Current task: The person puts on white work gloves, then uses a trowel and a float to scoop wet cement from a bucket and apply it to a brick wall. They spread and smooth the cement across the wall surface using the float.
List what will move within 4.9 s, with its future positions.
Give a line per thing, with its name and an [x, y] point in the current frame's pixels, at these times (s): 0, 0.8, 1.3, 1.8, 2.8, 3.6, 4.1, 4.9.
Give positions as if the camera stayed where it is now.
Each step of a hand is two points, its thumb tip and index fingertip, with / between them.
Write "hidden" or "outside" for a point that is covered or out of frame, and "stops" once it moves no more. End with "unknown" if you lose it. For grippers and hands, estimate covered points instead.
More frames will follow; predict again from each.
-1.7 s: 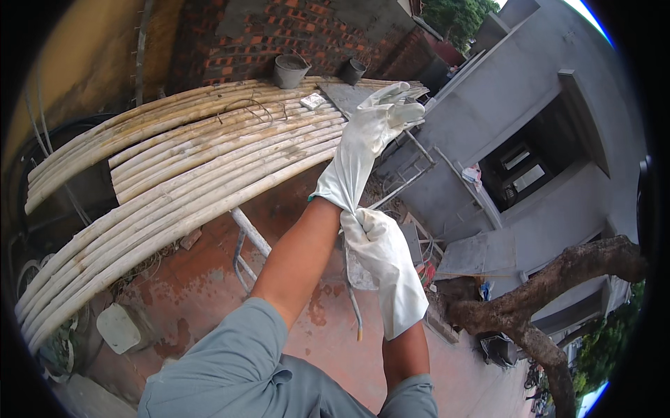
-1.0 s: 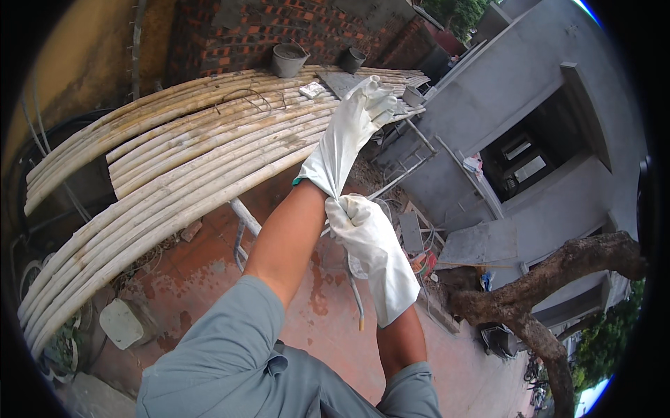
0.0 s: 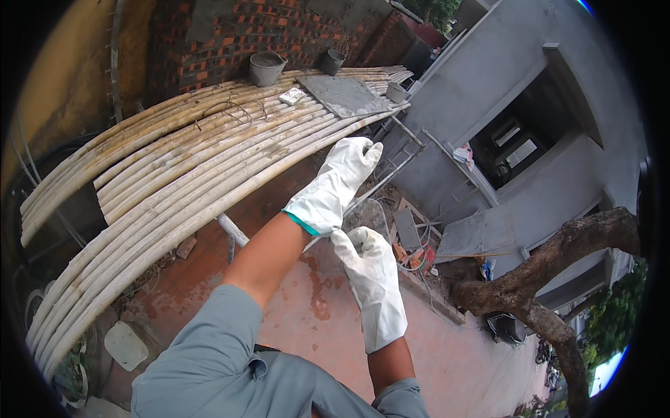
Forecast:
left hand: [380, 147]/[370, 149] [374, 186]/[364, 157] [373, 179]/[357, 167] [380, 189]/[372, 174] [317, 139]/[341, 132] [362, 301]/[348, 301] [398, 372]/[381, 377] [374, 392]/[378, 386]
right hand: [336, 238]/[349, 254] [319, 242]/[325, 262] [320, 224]/[333, 226] [320, 237]/[326, 250] [332, 219]/[323, 234] [414, 281]/[398, 265] [435, 349]/[426, 338] [385, 369]/[388, 374]

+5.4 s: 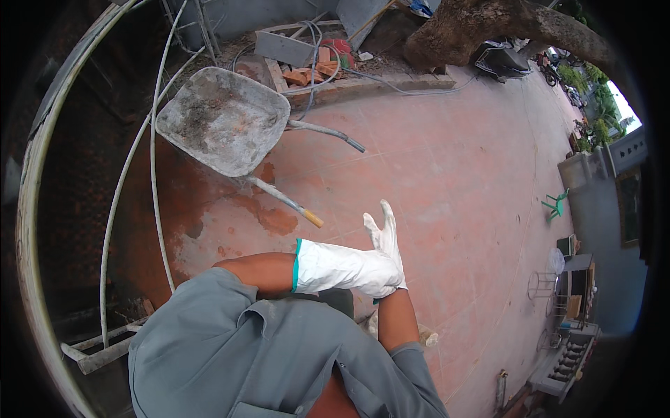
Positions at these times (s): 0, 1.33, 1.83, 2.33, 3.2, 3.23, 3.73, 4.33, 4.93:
left hand: [382, 289]/[389, 284] [428, 92]/[412, 79] [384, 67]/[388, 83] [368, 138]/[365, 156] [340, 88]/[338, 97] [339, 82]/[336, 91] [256, 9]/[249, 13] outside outside
right hand: [365, 222]/[381, 207] [429, 106]/[431, 120] [417, 92]/[428, 101] [409, 98]/[422, 104] [374, 82]/[381, 87] [372, 79]/[379, 84] [352, 55]/[361, 60] [325, 47]/[335, 51] outside

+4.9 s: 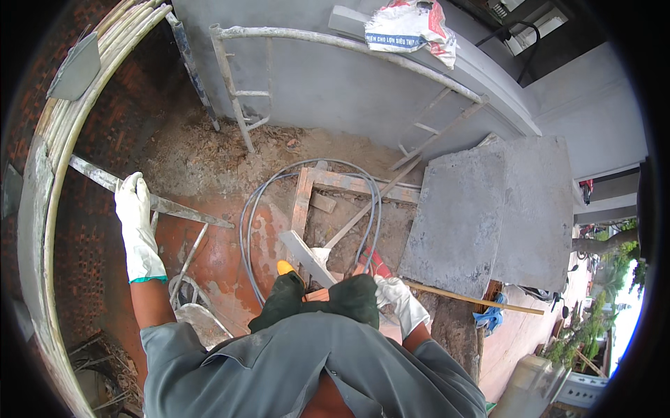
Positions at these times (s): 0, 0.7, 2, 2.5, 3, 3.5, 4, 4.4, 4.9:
white woven sack with red and blue print: [411, 30] [411, 30] [414, 30] [414, 41] [418, 23] [427, 25] [426, 28] stops
pointed steel trowel with wooden handle: hidden hidden hidden hidden hidden [402, 6] [400, 19] [400, 13] [407, 25]
left hand: [140, 180]/[138, 175] [137, 192]/[137, 185] [124, 244]/[118, 255] [125, 239]/[119, 249] [178, 103]/[162, 109] [405, 18]/[400, 21] [399, 37]/[393, 35] [401, 28]/[392, 27] [401, 43]/[394, 39]
right hand: [375, 277]/[375, 292] [418, 215]/[415, 223] [373, 19]/[388, 27] [378, 32]/[382, 37] [442, 24]/[440, 31] [459, 42]/[458, 50] [460, 47]/[458, 53] [463, 44]/[459, 51] [464, 52]/[463, 58]

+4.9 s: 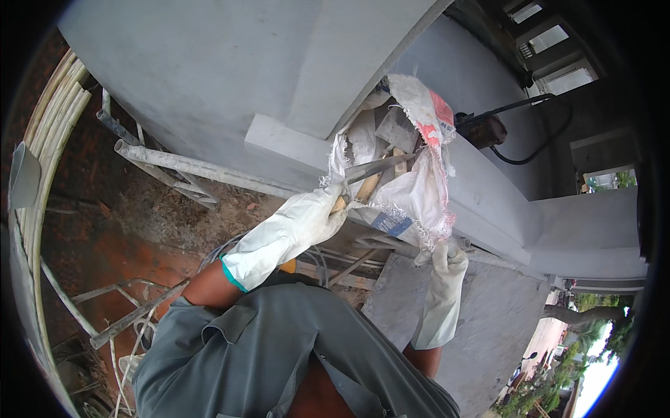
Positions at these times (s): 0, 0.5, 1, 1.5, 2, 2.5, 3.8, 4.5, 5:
white woven sack with red and blue print: [400, 165] [396, 166] [384, 171] [384, 171] [384, 171] [384, 171] [384, 171] [384, 171] hidden
pointed steel trowel with wooden handle: [361, 172] [357, 164] [372, 196] [335, 193] [342, 176] [332, 161] [196, 193] [122, 234] [138, 294]
rectangular plastering float: [400, 162] [400, 162] [400, 162] [400, 138] [420, 138] [408, 161] [349, 108] [126, 208] [137, 275]
left hand: [339, 212]/[334, 195] [331, 205]/[331, 186] [338, 233]/[346, 211] [329, 234]/[331, 219] [320, 219]/[318, 207] [320, 201]/[317, 188] [223, 237]/[225, 232] [153, 246]/[149, 245] [154, 280]/[162, 284]
right hand: [439, 239]/[428, 256] [435, 237]/[424, 255] [501, 233]/[469, 245] [393, 147]/[412, 138] [424, 136]/[429, 132] [419, 168]/[418, 158] [374, 146]/[363, 132] [143, 233]/[145, 226] [136, 282]/[148, 283]

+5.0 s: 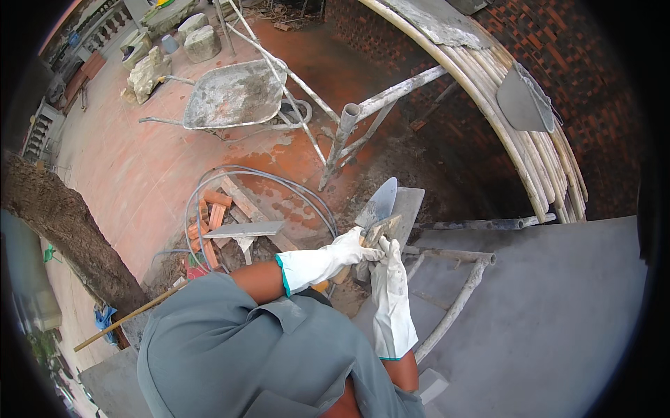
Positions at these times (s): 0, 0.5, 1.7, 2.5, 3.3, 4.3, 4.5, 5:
pointed steel trowel with wooden handle: [373, 212] [272, 203] [195, 163] [179, 90] [239, 71] [302, 71] stops
rectangular plastering float: [392, 228] [295, 222] [220, 166] [209, 95] [262, 86] [306, 94] [307, 93] [310, 86]
left hand: [383, 257]/[365, 239] [292, 234]/[288, 224] [215, 181]/[217, 181] [201, 119]/[199, 114] [253, 104]/[249, 98] [298, 98]/[291, 89] [296, 100]/[289, 89] [292, 97]/[286, 85]
right hand: [395, 244]/[379, 238] [361, 251]/[357, 263] [345, 289]/[354, 305] [422, 92]/[421, 101] [334, 131]/[348, 126] [425, 81]/[428, 92] [429, 80]/[433, 93] [435, 84]/[436, 88]

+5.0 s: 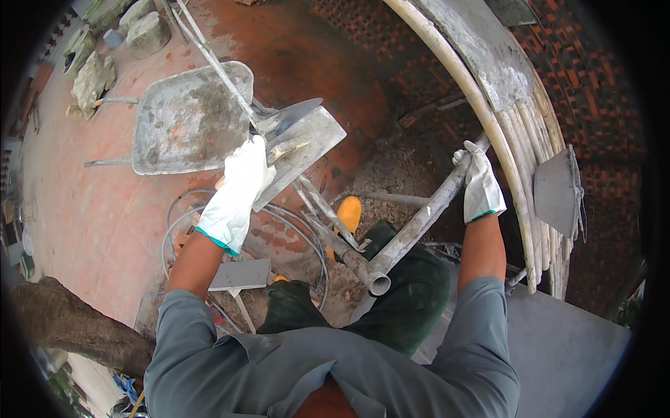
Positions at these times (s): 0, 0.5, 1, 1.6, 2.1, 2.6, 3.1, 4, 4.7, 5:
pointed steel trowel with wooden handle: [281, 121] [261, 139] [268, 73] outside [406, 2] [400, 13] [394, 13] hidden hidden hidden
rectangular plastering float: [296, 153] [278, 160] [294, 106] [419, 22] [423, 25] [419, 32] [415, 32] hidden hidden hidden
left hand: [269, 167]/[257, 146] [251, 174]/[244, 158] [286, 111]/[263, 100] [403, 23]/[389, 2] [413, 29]/[395, 9] [411, 39]/[390, 17] [410, 40]/[386, 18] unknown
right hand: [466, 141]/[465, 144] [457, 163]/[458, 167] [439, 174]/[442, 180] [457, 158]/[457, 174] [480, 94]/[484, 102] [480, 97]/[486, 104] [478, 98]/[478, 122] [627, 123]/[627, 135] unknown

